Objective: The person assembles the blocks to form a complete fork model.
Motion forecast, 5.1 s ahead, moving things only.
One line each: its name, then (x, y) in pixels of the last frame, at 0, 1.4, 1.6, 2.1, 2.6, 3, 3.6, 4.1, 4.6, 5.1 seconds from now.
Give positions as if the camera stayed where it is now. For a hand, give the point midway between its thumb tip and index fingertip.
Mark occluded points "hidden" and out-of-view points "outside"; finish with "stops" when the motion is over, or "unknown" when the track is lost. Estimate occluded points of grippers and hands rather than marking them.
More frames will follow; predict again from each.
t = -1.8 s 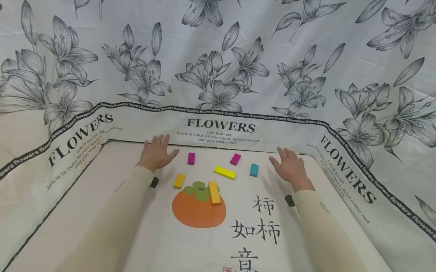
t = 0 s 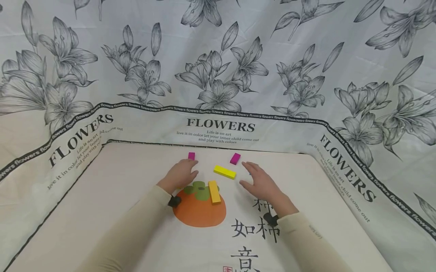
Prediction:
left hand: (205, 167) (214, 180) (216, 181) (217, 183) (219, 185) (219, 186) (219, 188) (219, 193) (223, 199) (223, 199)
right hand: (247, 172) (227, 191) (224, 193) (221, 196) (222, 198) stops

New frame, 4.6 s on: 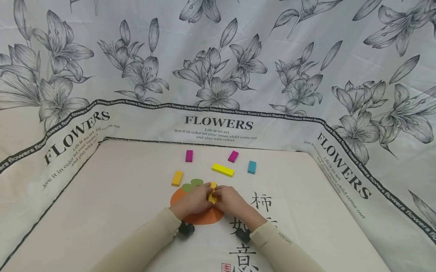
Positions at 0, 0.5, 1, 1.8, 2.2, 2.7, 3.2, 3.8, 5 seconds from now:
bright yellow rectangular block: (223, 170) (223, 170) (223, 170) (223, 170) (224, 170) (223, 170) (223, 170) (223, 170) (213, 175)
right hand: (220, 200) (220, 197) (225, 183) (233, 172) (236, 170) (237, 171) (236, 171) (236, 171) (227, 175)

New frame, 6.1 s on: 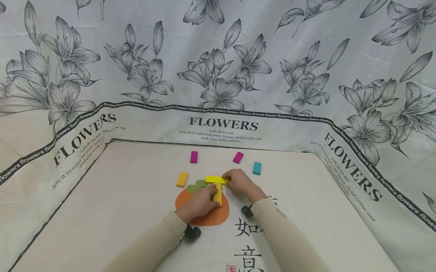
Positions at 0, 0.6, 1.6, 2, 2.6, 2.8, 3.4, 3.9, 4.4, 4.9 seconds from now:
orange-yellow rectangular block: (182, 179) (182, 179) (182, 179) (182, 179) (182, 179) (182, 179) (185, 177) (186, 177) (186, 182) (192, 188)

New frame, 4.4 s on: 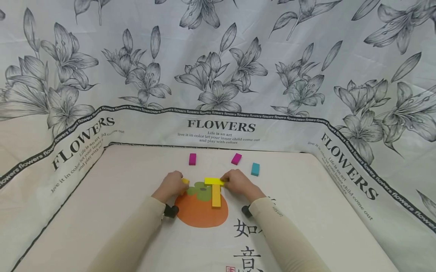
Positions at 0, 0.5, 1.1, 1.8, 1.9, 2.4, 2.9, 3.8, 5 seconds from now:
orange-yellow rectangular block: (185, 183) (190, 189) (196, 200) (202, 211) (203, 213) (209, 215) (211, 218) (215, 217) (217, 217)
left hand: (191, 183) (197, 190) (205, 197) (212, 210) (213, 211) (215, 216) (216, 215) (220, 214) (222, 212)

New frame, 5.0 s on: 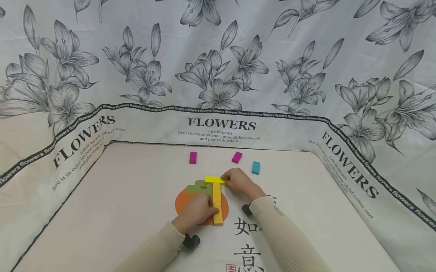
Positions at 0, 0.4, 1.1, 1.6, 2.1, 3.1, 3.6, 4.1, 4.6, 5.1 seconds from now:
left hand: (223, 210) (226, 213) (228, 222) (228, 223) (228, 223) (227, 217) stops

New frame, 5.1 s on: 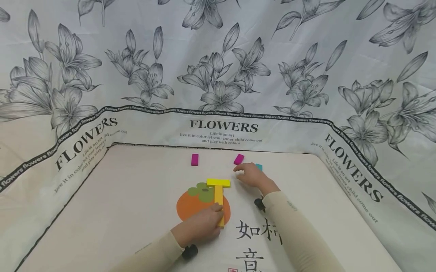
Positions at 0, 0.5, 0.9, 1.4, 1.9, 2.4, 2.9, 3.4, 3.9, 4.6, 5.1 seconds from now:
teal rectangular block: (260, 167) (260, 167) (260, 167) (257, 170) (257, 171) (257, 171) (254, 172) (250, 173) (245, 173) (238, 174) (235, 175)
right hand: (242, 173) (254, 168) (260, 167) (262, 167) (264, 169) (263, 170) (260, 171) (256, 170) (251, 171) (244, 172) (239, 173)

